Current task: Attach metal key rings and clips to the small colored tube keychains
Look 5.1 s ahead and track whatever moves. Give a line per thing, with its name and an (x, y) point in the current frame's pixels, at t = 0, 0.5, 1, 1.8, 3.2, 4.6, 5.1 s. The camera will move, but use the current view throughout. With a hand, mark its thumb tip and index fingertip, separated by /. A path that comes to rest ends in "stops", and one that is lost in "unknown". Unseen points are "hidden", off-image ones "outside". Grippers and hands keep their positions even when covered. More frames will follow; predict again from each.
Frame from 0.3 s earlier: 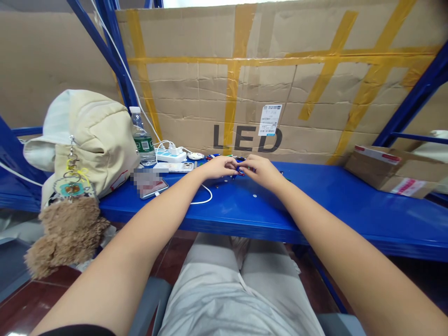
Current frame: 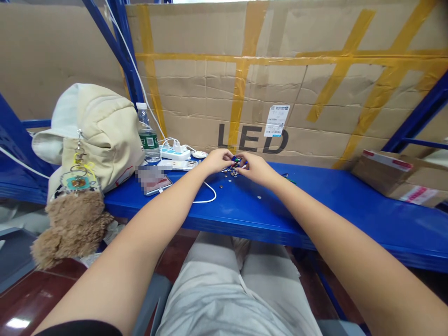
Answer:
small metal key ring: hidden hidden hidden (233, 174) (231, 165) (239, 163) (239, 163)
left hand: (233, 163)/(233, 160) (231, 161)/(233, 157) (233, 163)/(233, 160) (233, 167)/(235, 163) (232, 167)/(235, 164) (236, 170)/(237, 168) (237, 172)/(238, 168)
right hand: (237, 169)/(234, 159) (231, 179)/(234, 182) (234, 179)/(234, 180) (235, 180)/(237, 183) (232, 172)/(229, 171) (239, 164)/(239, 165) (240, 164)/(240, 165)

